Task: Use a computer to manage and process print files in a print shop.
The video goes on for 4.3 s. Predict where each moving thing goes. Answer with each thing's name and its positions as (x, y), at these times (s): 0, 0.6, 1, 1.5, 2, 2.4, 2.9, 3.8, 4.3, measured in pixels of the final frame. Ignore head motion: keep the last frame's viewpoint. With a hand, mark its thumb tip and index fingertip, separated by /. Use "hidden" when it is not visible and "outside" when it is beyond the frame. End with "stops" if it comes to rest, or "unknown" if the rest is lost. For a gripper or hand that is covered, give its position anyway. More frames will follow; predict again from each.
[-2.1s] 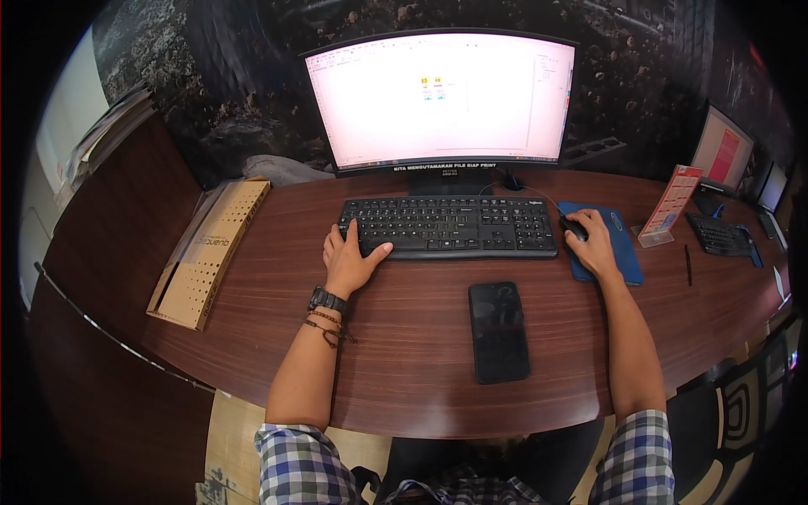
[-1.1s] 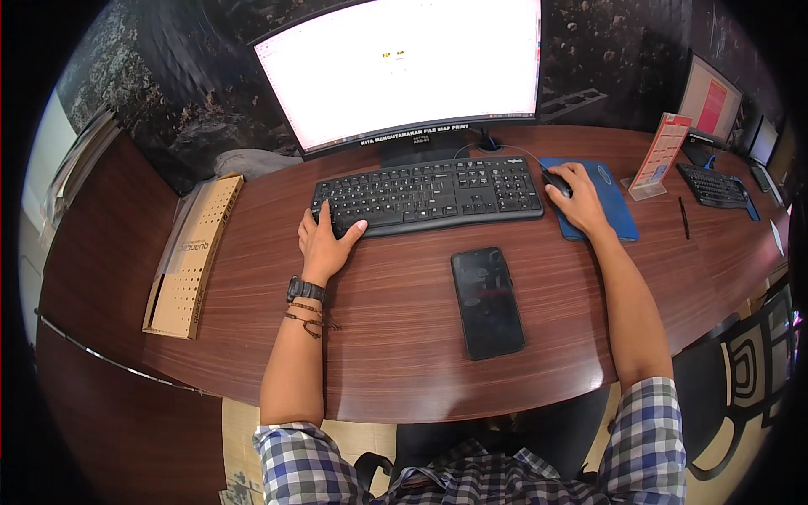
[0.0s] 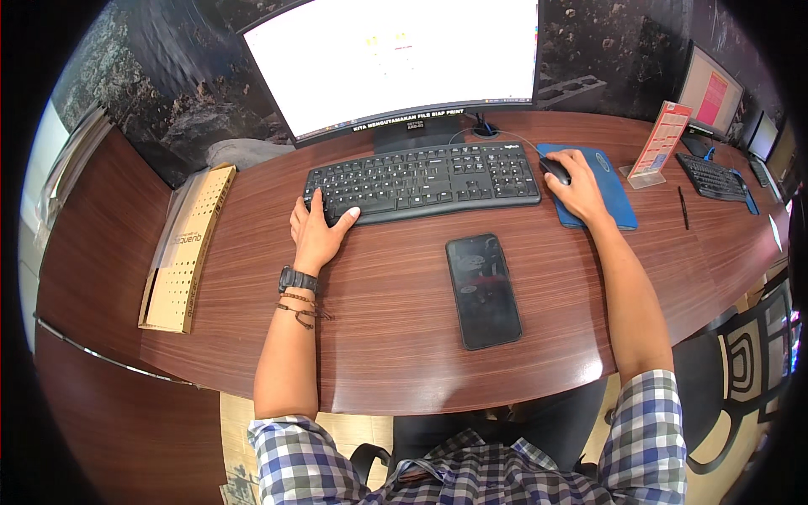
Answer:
right hand: (551, 175)/(551, 155) (549, 175)/(551, 157) (550, 177)/(551, 159) (548, 176)/(549, 158) (547, 174)/(548, 153) (513, 181)/(509, 165) (520, 172)/(514, 158) (515, 181)/(515, 169) (522, 176)/(524, 170)

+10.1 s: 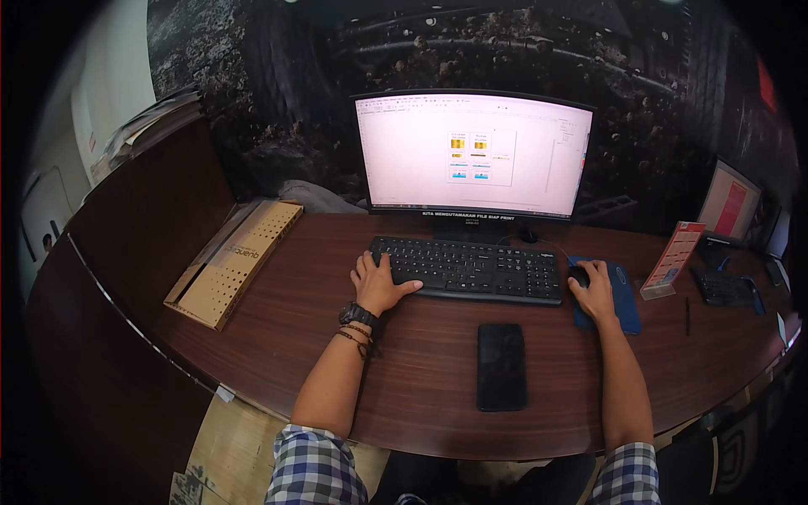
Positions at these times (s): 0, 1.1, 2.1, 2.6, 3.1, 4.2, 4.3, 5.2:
left hand: (420, 287)/(382, 256) (417, 278)/(391, 263) (416, 274)/(386, 252) (414, 263)/(391, 240) (414, 267)/(391, 239) (412, 265)/(378, 248) stops

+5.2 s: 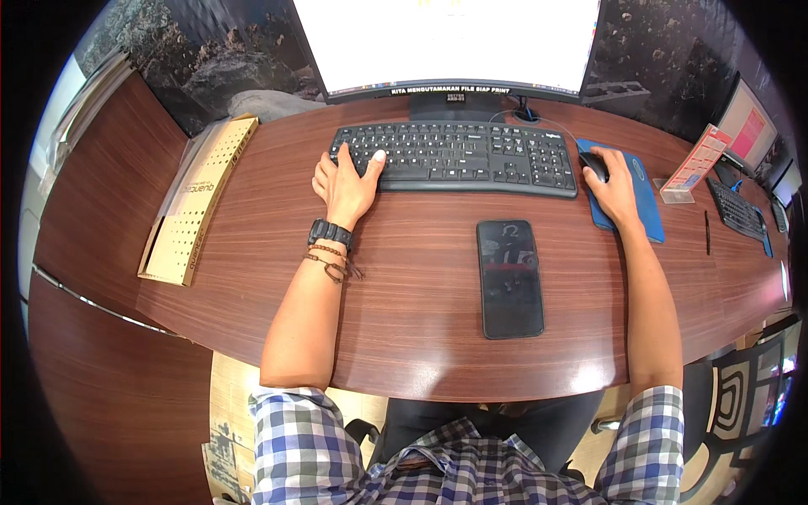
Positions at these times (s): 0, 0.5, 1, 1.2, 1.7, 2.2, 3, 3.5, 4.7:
right hand: (590, 170)/(595, 150) (588, 172)/(594, 148) (587, 172)/(594, 148) (587, 171)/(594, 147) (586, 171)/(592, 151) (586, 171)/(593, 152) (586, 171)/(593, 152) (585, 170)/(592, 150) (586, 185)/(577, 184)

